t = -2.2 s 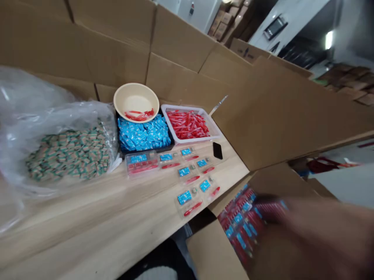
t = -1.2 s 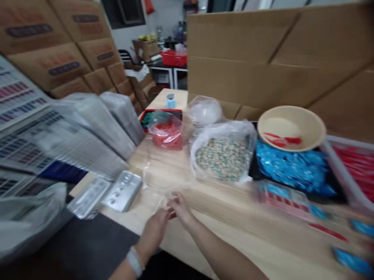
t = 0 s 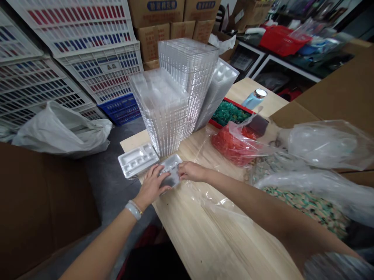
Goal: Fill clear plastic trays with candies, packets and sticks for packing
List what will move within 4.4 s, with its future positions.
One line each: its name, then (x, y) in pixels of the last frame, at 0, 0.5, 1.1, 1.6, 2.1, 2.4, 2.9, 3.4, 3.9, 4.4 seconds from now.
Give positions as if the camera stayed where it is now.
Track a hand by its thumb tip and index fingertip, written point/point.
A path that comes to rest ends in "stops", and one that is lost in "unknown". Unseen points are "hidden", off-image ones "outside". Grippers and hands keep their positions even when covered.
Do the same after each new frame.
clear plastic tray: (168, 171) (167, 171) (254, 264) outside outside outside hidden hidden hidden hidden
clear plastic tray: hidden hidden (173, 175) (169, 174) (202, 247) (234, 267) hidden hidden hidden hidden
clear plastic tray: hidden hidden hidden hidden hidden hidden (174, 173) (172, 172) (206, 244) (208, 250)
left hand: (169, 187)/(170, 174) (172, 189)/(174, 187) (172, 187)/(173, 176) (172, 190)/(174, 189) (217, 273)/(224, 258) outside/(258, 277) (176, 184)/(179, 169) (179, 191)/(181, 190) (173, 187)/(172, 171) (171, 188)/(171, 172)
right hand: (180, 180)/(181, 178) (179, 184)/(179, 185) outside/(257, 279) (192, 205)/(191, 204) outside/(229, 257) outside (192, 194)/(189, 188) (188, 188)/(190, 182) (197, 203)/(197, 197) (178, 184)/(180, 183)

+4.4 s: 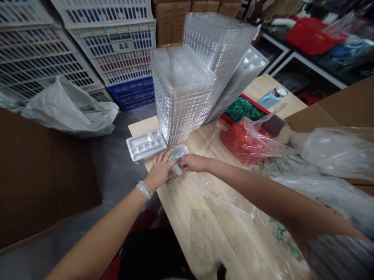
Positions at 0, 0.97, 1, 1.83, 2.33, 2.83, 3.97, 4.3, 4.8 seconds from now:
clear plastic tray: (206, 237) (206, 237) (206, 237) (206, 237) (213, 244) (220, 250) (210, 221) stops
clear plastic tray: (176, 159) (237, 179) (262, 201) outside hidden hidden hidden hidden hidden
left hand: (177, 176)/(178, 160) (182, 180)/(181, 162) (188, 188)/(190, 173) unknown
right hand: (184, 173)/(185, 172) (255, 212)/(248, 215) (283, 238)/(275, 243) outside (196, 211)/(197, 199) (213, 228)/(223, 217) outside (359, 279)/(342, 267) (269, 140)/(264, 134)

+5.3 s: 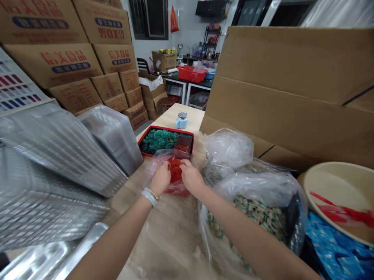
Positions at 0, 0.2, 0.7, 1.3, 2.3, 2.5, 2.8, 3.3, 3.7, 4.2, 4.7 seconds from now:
handful of red candies: (171, 166) (170, 162) (168, 170) (178, 217) outside outside outside outside outside outside outside
left hand: (169, 169)/(172, 165) (169, 162)/(170, 157) (167, 165)/(166, 162) (189, 216)/(188, 209) outside outside outside outside outside outside outside
right hand: (184, 171)/(178, 169) (180, 162)/(174, 161) (174, 162)/(171, 162) (185, 210)/(190, 211) outside outside outside outside outside outside outside

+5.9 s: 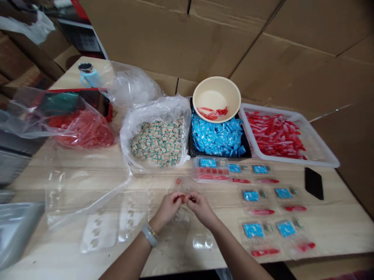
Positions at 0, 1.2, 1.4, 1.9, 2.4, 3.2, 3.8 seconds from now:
handful of red candies: (182, 199) (180, 201) (189, 203) (191, 208) (181, 194) (190, 199) (198, 204)
left hand: (184, 199)/(187, 200) (184, 196)/(183, 197) (191, 200)/(190, 198) (193, 205)/(192, 206) (182, 197)/(183, 190) (193, 200)/(194, 200) (198, 205)/(202, 205)
right hand: (184, 199)/(186, 203) (186, 198)/(184, 197) (191, 200)/(191, 201) (196, 206)/(196, 208) (191, 191)/(188, 188) (193, 200)/(190, 205) (200, 206)/(197, 212)

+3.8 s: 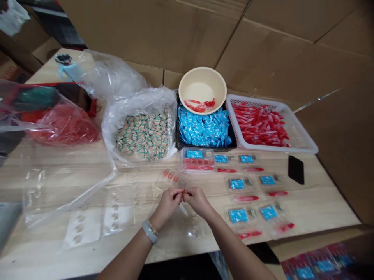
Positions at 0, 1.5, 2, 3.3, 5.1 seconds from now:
handful of red candies: (182, 194) (172, 184) (177, 191) (190, 202) (214, 213)
left hand: (182, 195)/(186, 194) (175, 187)/(177, 184) (178, 193)/(178, 187) (190, 198)/(190, 192) unknown
right hand: (184, 196)/(181, 202) (180, 186)/(176, 184) (183, 194)/(179, 188) (191, 203)/(188, 198) (217, 215)/(213, 210)

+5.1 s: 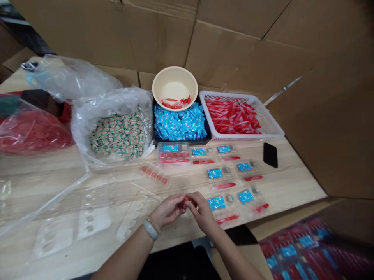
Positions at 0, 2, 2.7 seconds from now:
handful of red candies: hidden outside (18, 169)

